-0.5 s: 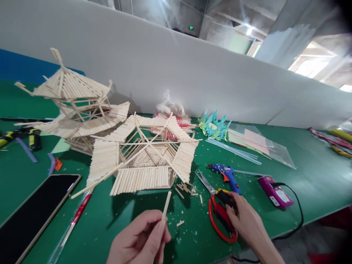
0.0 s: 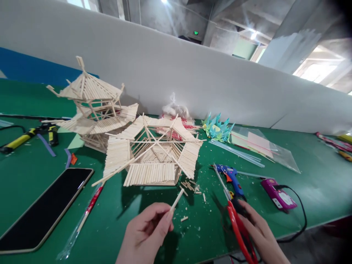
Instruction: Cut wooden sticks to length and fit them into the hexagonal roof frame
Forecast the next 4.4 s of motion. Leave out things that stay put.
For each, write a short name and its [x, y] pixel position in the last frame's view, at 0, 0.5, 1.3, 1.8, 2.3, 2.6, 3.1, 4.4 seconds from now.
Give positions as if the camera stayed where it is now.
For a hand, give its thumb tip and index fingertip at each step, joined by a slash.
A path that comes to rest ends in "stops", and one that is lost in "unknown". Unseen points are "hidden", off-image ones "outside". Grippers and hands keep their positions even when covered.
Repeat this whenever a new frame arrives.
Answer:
scissors with red and yellow handles: [234, 216] [206, 229] [198, 225] [198, 229] stops
left hand: [176, 211]/[176, 216] [171, 206]/[171, 214] [172, 218]/[176, 222] [169, 221]/[180, 221] [170, 222]/[181, 220] [175, 218]/[182, 225] [177, 217]/[183, 226] [177, 215]/[183, 228]
right hand: [241, 214]/[235, 203] [209, 239]/[205, 220] [201, 237]/[198, 215] [200, 247]/[194, 219] [197, 245]/[194, 226] [200, 249]/[195, 226] [199, 246]/[194, 223] [195, 244]/[193, 224]

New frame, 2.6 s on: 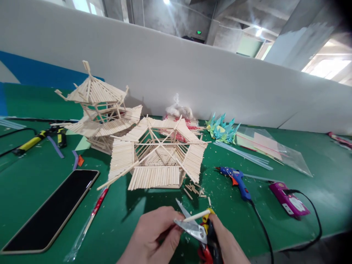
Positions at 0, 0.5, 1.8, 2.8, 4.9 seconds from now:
scissors with red and yellow handles: [203, 235] [202, 233] [203, 235] [204, 231] [229, 204]
long wooden stick: [182, 221] [183, 219] [182, 221] [184, 213] hidden
left hand: [180, 225]/[188, 232] [182, 223]/[189, 233] [183, 222]/[189, 236] [187, 215]/[195, 229] unknown
right hand: [206, 257]/[201, 231] [205, 253]/[199, 228] [201, 251]/[199, 229] [198, 251]/[198, 231] unknown

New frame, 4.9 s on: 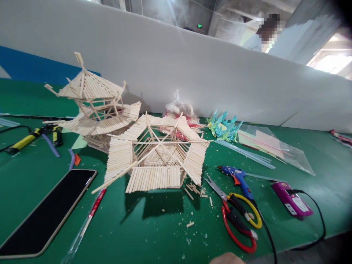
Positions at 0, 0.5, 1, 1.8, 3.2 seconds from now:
scissors with red and yellow handles: [234, 213] [234, 213] [234, 213] [234, 213] [224, 245]
long wooden stick: hidden [137, 228] [137, 209] [140, 206] [140, 206]
short wooden stick piece: hidden [206, 213] [199, 216] [186, 227] [183, 220]

